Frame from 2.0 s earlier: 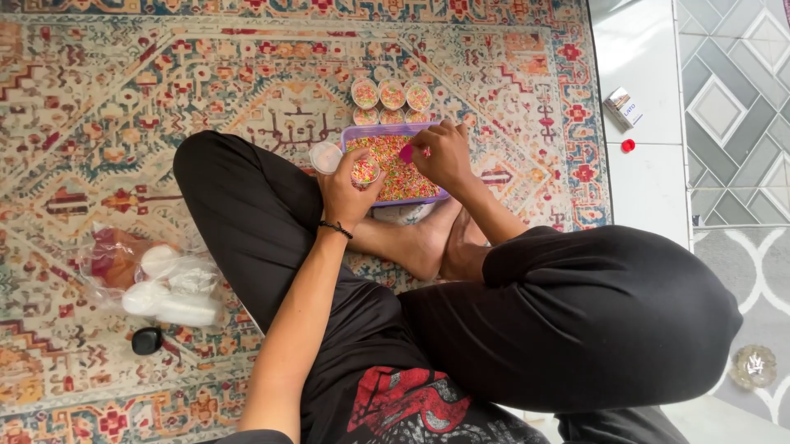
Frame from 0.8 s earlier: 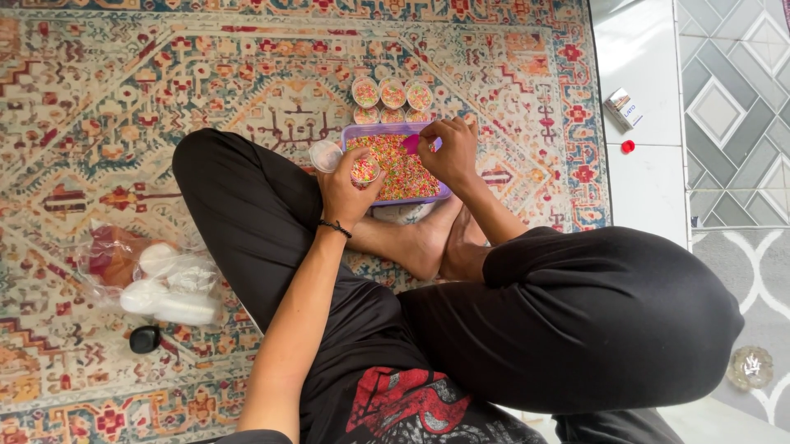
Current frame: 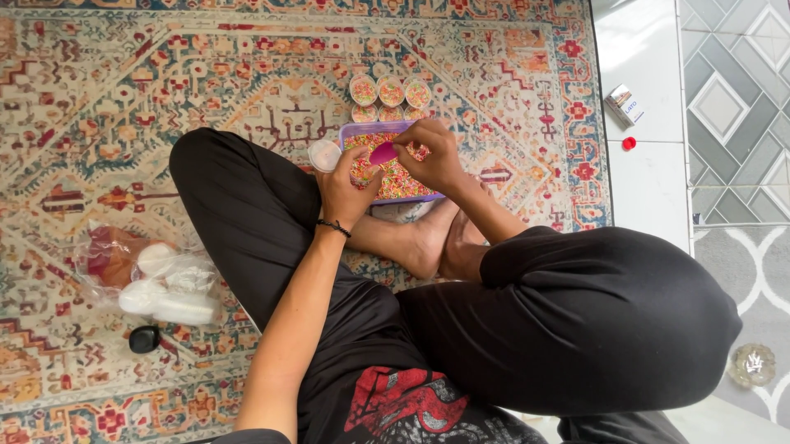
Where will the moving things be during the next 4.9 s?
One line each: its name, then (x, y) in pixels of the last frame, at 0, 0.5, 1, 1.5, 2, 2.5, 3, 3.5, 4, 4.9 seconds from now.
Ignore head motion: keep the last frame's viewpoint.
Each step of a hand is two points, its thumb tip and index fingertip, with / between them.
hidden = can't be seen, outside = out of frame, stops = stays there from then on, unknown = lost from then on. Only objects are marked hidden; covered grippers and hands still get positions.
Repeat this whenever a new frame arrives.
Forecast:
small pink plastic spoon: (386, 152) (404, 143) (401, 152) (414, 140) (411, 145) (418, 141) (406, 137) (403, 144) (407, 147) (407, 140)
right hand: (395, 145)/(393, 144) (411, 139)/(412, 140) (406, 149)/(408, 147) (421, 138)/(420, 135) (421, 141)/(419, 138) (427, 137)/(426, 135) (418, 134)/(415, 130) (413, 138)/(412, 138) (415, 142)/(415, 142) (416, 134)/(416, 133)

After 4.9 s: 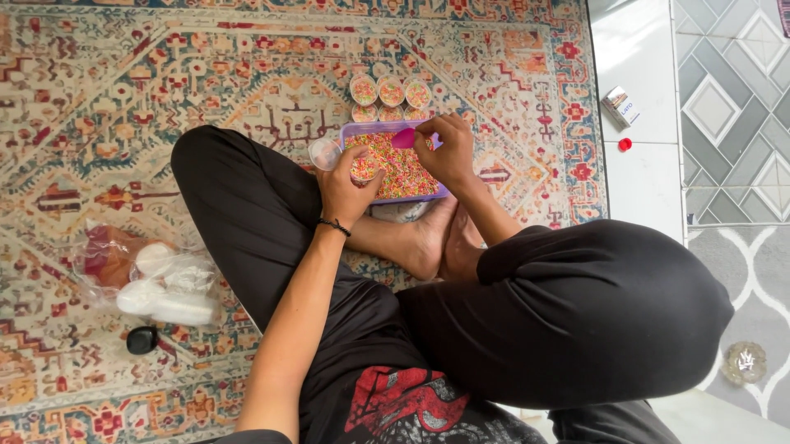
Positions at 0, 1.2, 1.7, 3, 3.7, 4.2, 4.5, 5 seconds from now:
small pink plastic spoon: (406, 138) (408, 143) (393, 140) (398, 137) (404, 142) (395, 139) (406, 137) (396, 151)
right hand: (414, 133)/(415, 132) (416, 141)/(416, 138) (406, 137)/(401, 137) (406, 132)/(407, 132) (410, 139)/(411, 138) (407, 133)/(407, 132) (416, 133)/(415, 131) (401, 148)/(404, 146)

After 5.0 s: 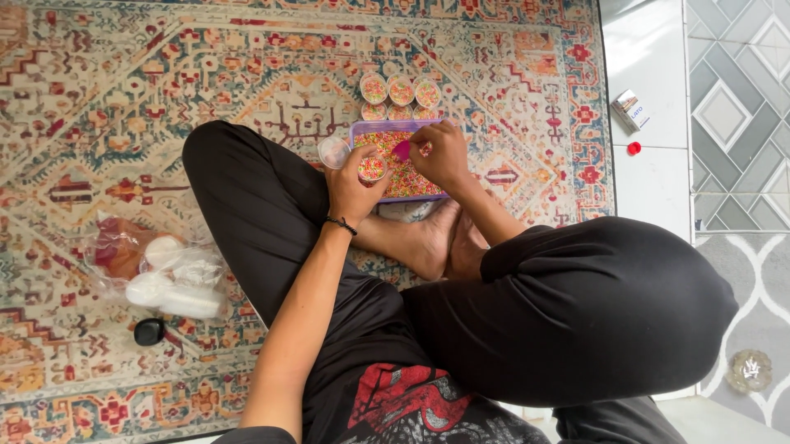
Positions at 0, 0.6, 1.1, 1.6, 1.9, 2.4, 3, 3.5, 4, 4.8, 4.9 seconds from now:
small clear plastic cup with hinged lid: (370, 168) (369, 168) (369, 168) (369, 169) (369, 169) (369, 169) (369, 168) (368, 168) (370, 168) (353, 164) (359, 164)
left hand: (392, 174)/(378, 150) (390, 173)/(376, 152) (391, 175)/(377, 151) (392, 174)/(375, 152) (391, 173)/(376, 151) (390, 173)/(377, 150) (390, 173)/(376, 150) (391, 172)/(376, 150) (391, 174)/(377, 150) (381, 160)/(362, 140) (386, 165)/(370, 145)
right hand: (409, 146)/(412, 145) (415, 131)/(414, 129) (411, 145)/(414, 144) (423, 135)/(422, 130) (419, 131)/(420, 128) (409, 146)/(411, 146) (412, 138)/(413, 133) (418, 137)/(419, 135) (415, 141)/(418, 139) (423, 137)/(424, 134) (424, 137)/(425, 133)

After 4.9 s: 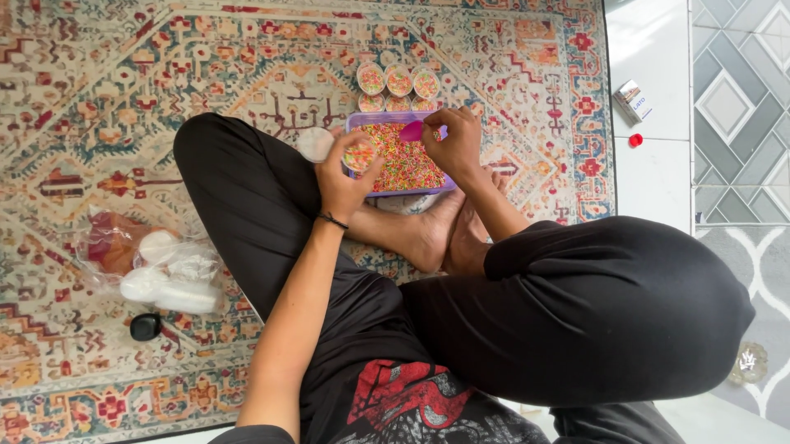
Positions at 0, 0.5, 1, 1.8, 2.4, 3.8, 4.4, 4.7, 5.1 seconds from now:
small pink plastic spoon: (413, 131) (411, 142) (415, 130) (403, 148) (399, 136) (410, 131) (408, 140) (409, 131) (414, 127)
right hand: (424, 128)/(424, 124) (419, 139)/(418, 139) (426, 128)/(425, 124) (408, 145)/(411, 144) (410, 131)/(412, 130) (418, 127)/(421, 125) (417, 137)/(419, 135) (417, 129)/(418, 127) (423, 125)/(426, 122)

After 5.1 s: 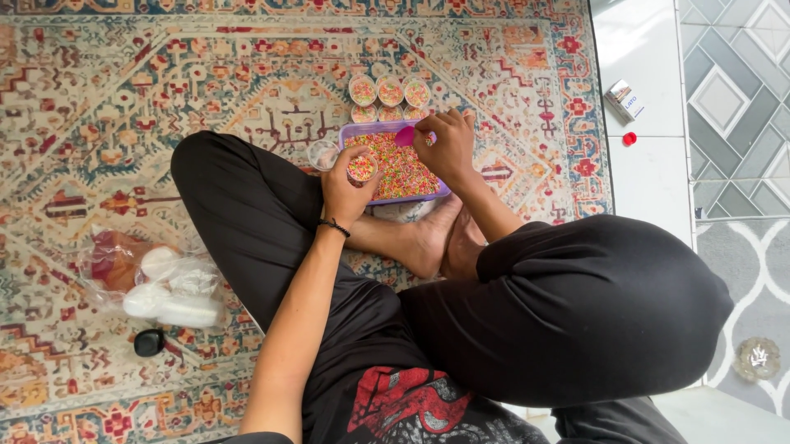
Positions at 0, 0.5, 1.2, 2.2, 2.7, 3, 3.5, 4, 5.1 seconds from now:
small pink plastic spoon: (406, 136) (405, 142) (399, 136) (401, 137) (402, 147) (401, 146) (401, 147) (400, 148) (401, 153)
right hand: (414, 133)/(417, 130) (412, 139)/(413, 137) (409, 132)/(410, 128) (410, 136)/(411, 132) (410, 142)/(412, 139) (410, 141)/(412, 140) (410, 144)/(411, 140) (408, 144)/(411, 141) (409, 151)/(412, 148)

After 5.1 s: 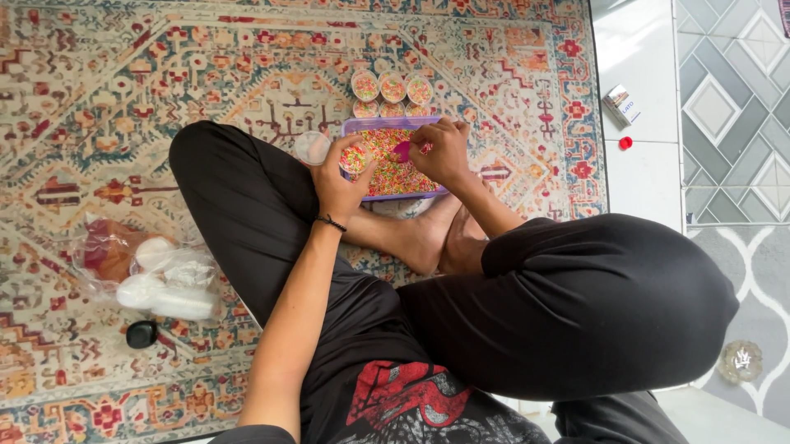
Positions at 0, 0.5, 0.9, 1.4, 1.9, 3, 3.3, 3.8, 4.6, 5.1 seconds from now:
left hand: (376, 160)/(362, 138) (390, 171)/(375, 144) stops
right hand: (410, 148)/(413, 146) (418, 141)/(419, 136) (421, 138)/(422, 135) (411, 135)/(411, 136) (416, 138)/(417, 137) (409, 141)/(410, 140) (404, 142)/(408, 140) (408, 133)/(409, 133) (411, 136)/(413, 134) (409, 140)/(412, 137)

